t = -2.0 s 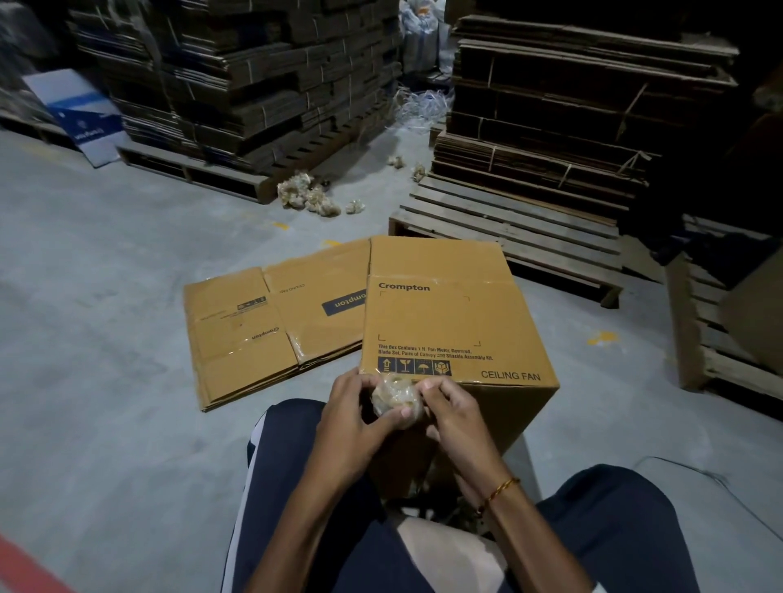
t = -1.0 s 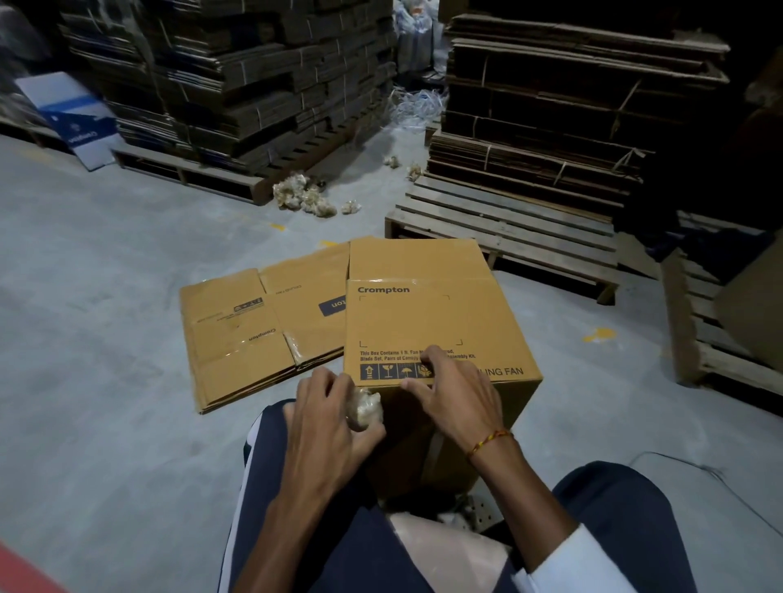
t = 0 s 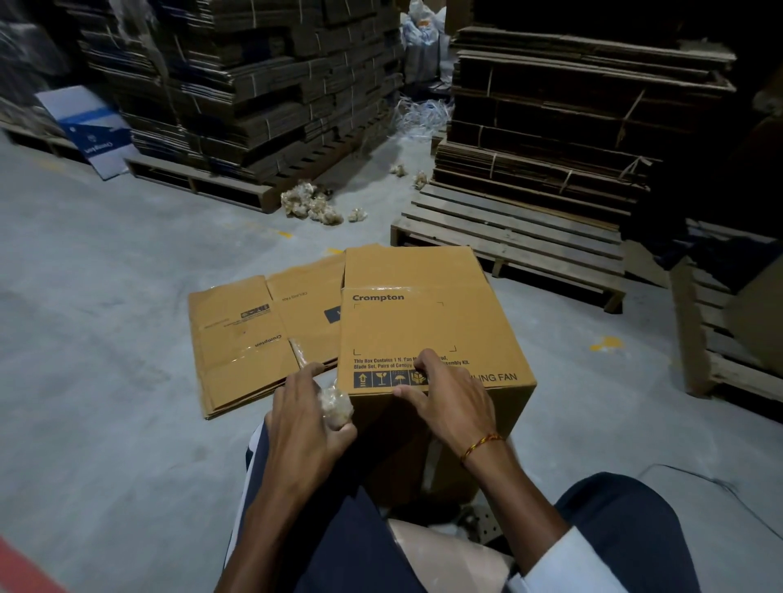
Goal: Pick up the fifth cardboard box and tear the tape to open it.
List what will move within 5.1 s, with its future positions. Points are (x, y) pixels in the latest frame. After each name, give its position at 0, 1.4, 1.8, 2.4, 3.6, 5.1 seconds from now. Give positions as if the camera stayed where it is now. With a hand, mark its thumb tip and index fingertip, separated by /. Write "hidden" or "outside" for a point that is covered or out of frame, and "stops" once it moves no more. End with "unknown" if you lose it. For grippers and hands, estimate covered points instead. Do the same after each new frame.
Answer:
brown Crompton ceiling fan box: (425, 359) (432, 377) (430, 368) (455, 364) (448, 370) (446, 367)
left hand: (351, 427)/(322, 368) (379, 326)/(393, 351) (391, 343)/(391, 316) (420, 323)/(417, 317) (414, 334)/(410, 331) (413, 338)/(408, 336)
right hand: (394, 381)/(418, 362) (477, 396)/(490, 371) (467, 388)/(463, 367) (468, 389)/(460, 349) (456, 395)/(458, 367) (454, 389)/(454, 352)

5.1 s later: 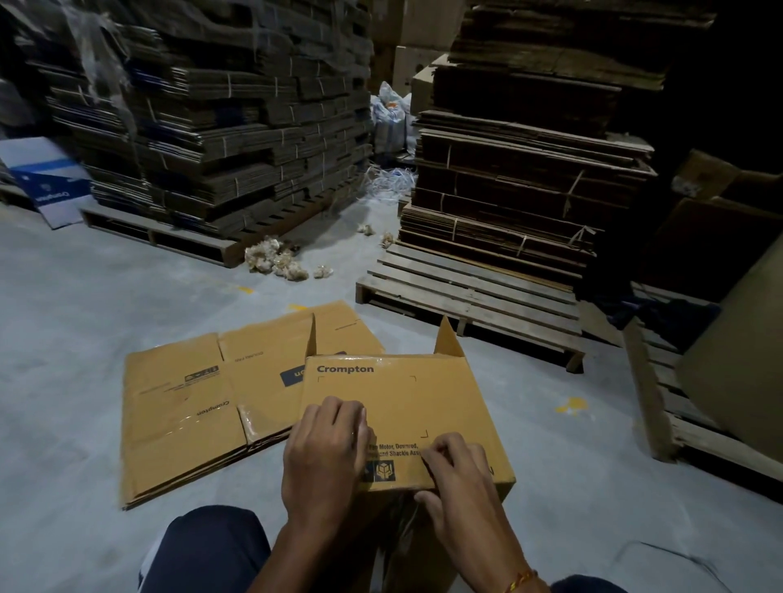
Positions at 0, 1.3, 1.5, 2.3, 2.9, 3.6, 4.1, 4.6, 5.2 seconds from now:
brown Crompton ceiling fan box: (398, 452) (398, 467) (396, 466) (402, 467) (400, 467) (395, 464) (394, 468) (400, 462) (405, 463)
strip of clear packing tape: (401, 535) (401, 535) (401, 535) (401, 535) (401, 535) (400, 527) (399, 534) (405, 520) (417, 513)
right hand: (407, 479)/(408, 433) (406, 484)/(415, 453) (408, 483)/(418, 443) (426, 455)/(425, 463) (430, 459)/(426, 448) (433, 462)/(432, 460) (415, 465)/(416, 474) (434, 500)/(434, 510) (454, 516)/(444, 488)

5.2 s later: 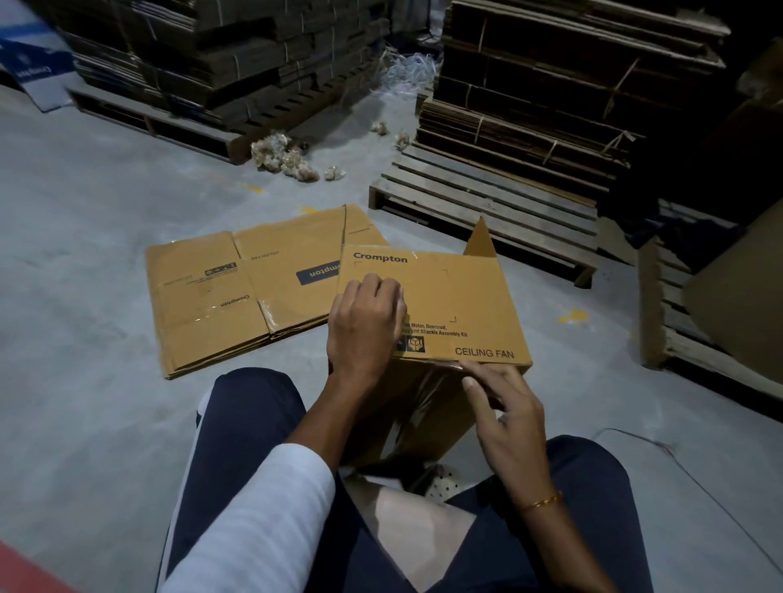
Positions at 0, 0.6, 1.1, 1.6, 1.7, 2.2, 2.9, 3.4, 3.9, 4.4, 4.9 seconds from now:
strip of clear packing tape: (434, 379) (426, 381) (433, 375) (437, 381) (429, 384) (428, 379) (423, 380) (423, 383) (425, 398) (407, 396) (408, 402)
left hand: (394, 292)/(389, 291) (386, 292)/(382, 293) (387, 295)/(383, 296) (393, 292)/(387, 291) (393, 292)/(386, 290) (390, 291)/(384, 292) (388, 291)/(383, 291) (391, 292)/(384, 291) (396, 291)/(390, 288) (382, 285)/(375, 284) (385, 278)/(378, 275)
right hand: (469, 381)/(461, 359) (469, 419)/(471, 404) (430, 370)/(422, 372) (453, 383)/(457, 394) (446, 392)/(447, 403) (408, 371)/(398, 371) (394, 379)/(388, 390) (395, 399)/(396, 418) (399, 426)/(404, 442) (371, 412)/(372, 429) (387, 434)/(387, 452)

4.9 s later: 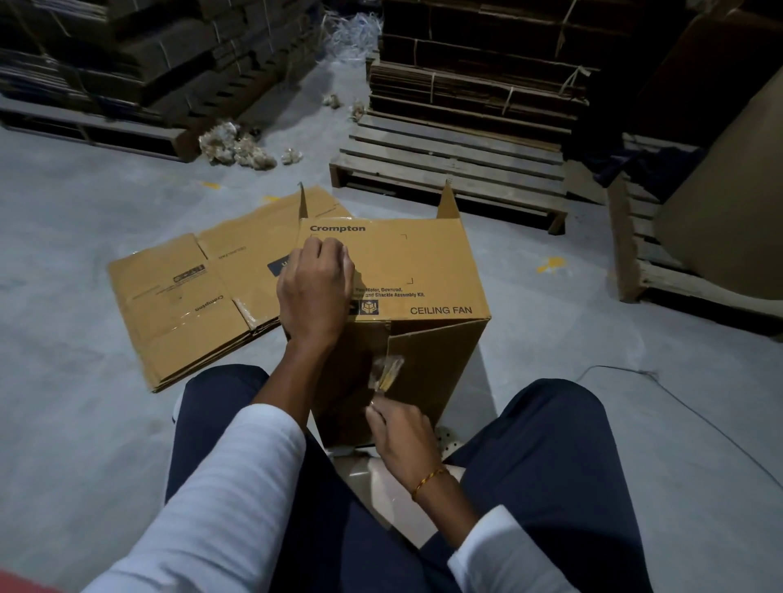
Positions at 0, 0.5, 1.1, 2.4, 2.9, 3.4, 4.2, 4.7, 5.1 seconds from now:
brown Crompton ceiling fan box: (389, 313) (383, 309) (381, 306) (386, 306) (386, 306) (394, 306) (387, 299) (386, 286) (394, 285)
crumpled ball of clear tape: hidden hidden hidden hidden hidden hidden hidden (284, 319) (329, 353)
strip of clear packing tape: (385, 374) (395, 360) (386, 352) (389, 348) (384, 352) (394, 371) (388, 375) (393, 327) (417, 323)
left hand: (339, 254)/(333, 253) (333, 242)/(327, 242) (331, 238)/(325, 237) (333, 239)/(328, 242) (334, 241)/(329, 241) (344, 236)/(338, 233) (337, 215)/(336, 219) (312, 296)/(267, 276) (341, 299)/(323, 310)
right hand: (367, 408)/(370, 425) (401, 394)/(418, 345) (424, 386)/(423, 350) (397, 348)/(412, 343) (390, 341)/(385, 345) (397, 385)/(403, 390) (384, 405)/(391, 410) (396, 342)/(402, 345) (440, 327)/(439, 331)

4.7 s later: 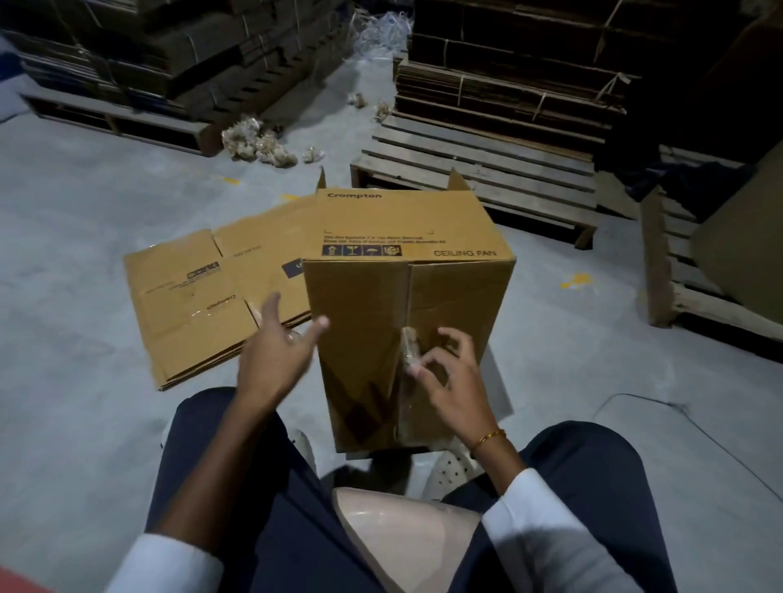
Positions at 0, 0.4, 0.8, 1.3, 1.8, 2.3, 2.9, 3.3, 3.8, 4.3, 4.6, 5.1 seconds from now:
brown Crompton ceiling fan box: (405, 306) (412, 303) (408, 308) (414, 310) (400, 292) (401, 276) (399, 274) (396, 273) (396, 268) (391, 266) (396, 264) (399, 259)
crumpled ball of clear tape: (294, 336) (339, 373) (323, 342) hidden hidden hidden hidden hidden hidden hidden hidden hidden
strip of clear packing tape: (410, 351) (435, 346) (436, 294) (436, 304) (400, 348) (396, 347) (410, 344) (406, 346) (412, 342) (407, 355) (414, 376) (420, 351)
left hand: (324, 314)/(278, 289) (355, 316)/(336, 325) (340, 302)/(323, 292) (354, 297)/(329, 316) (343, 279)/(325, 299) (358, 307)/(330, 306) (369, 332)/(342, 286) (363, 348)/(346, 292) (380, 366)/(377, 315) (380, 358)/(370, 308) (381, 355)/(369, 309) (393, 370)/(399, 329)
right hand: (412, 367)/(419, 371) (460, 351)/(458, 355) (466, 311)/(464, 320) (456, 327)/(460, 338) (404, 427)/(396, 410) (384, 399)/(394, 407) (410, 377)/(416, 387) (391, 404)/(394, 407) (425, 345)/(434, 360) (411, 388)/(419, 387) (424, 408)/(445, 419) (428, 363)/(442, 369)

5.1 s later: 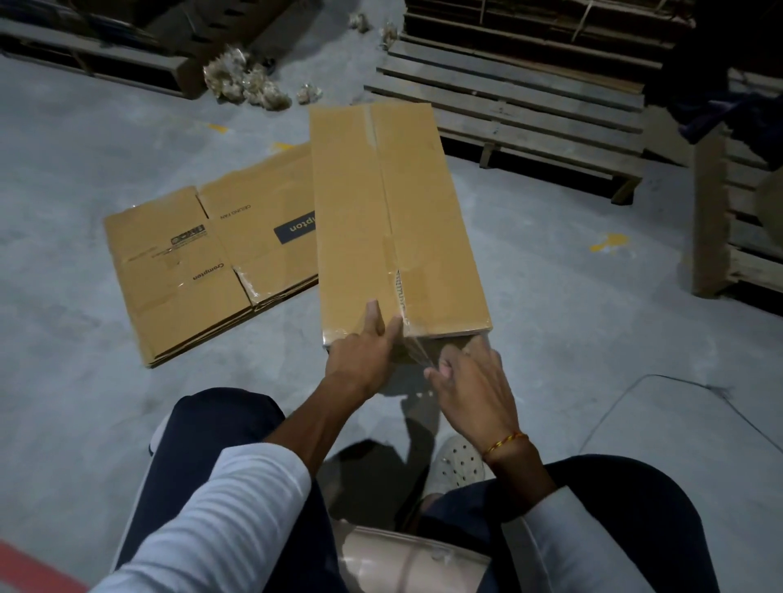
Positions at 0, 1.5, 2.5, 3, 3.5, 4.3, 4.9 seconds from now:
crumpled ball of clear tape: hidden (384, 394) (398, 380) (403, 375) (404, 371) (406, 364) (436, 342)
strip of clear packing tape: (418, 352) (402, 355) (420, 353) (409, 353) hidden hidden hidden
left hand: (389, 365)/(396, 316) (400, 368)/(404, 374) (419, 335)/(425, 357) (415, 372)/(409, 375) (389, 359)/(388, 354) (402, 356)/(421, 349) (318, 322)/(316, 306)
right hand: (427, 367)/(445, 376) (420, 382)/(406, 381) (429, 356)/(436, 342) (417, 372)/(417, 342) (405, 382)/(383, 328) (386, 380)/(399, 322) (441, 321)/(424, 325)

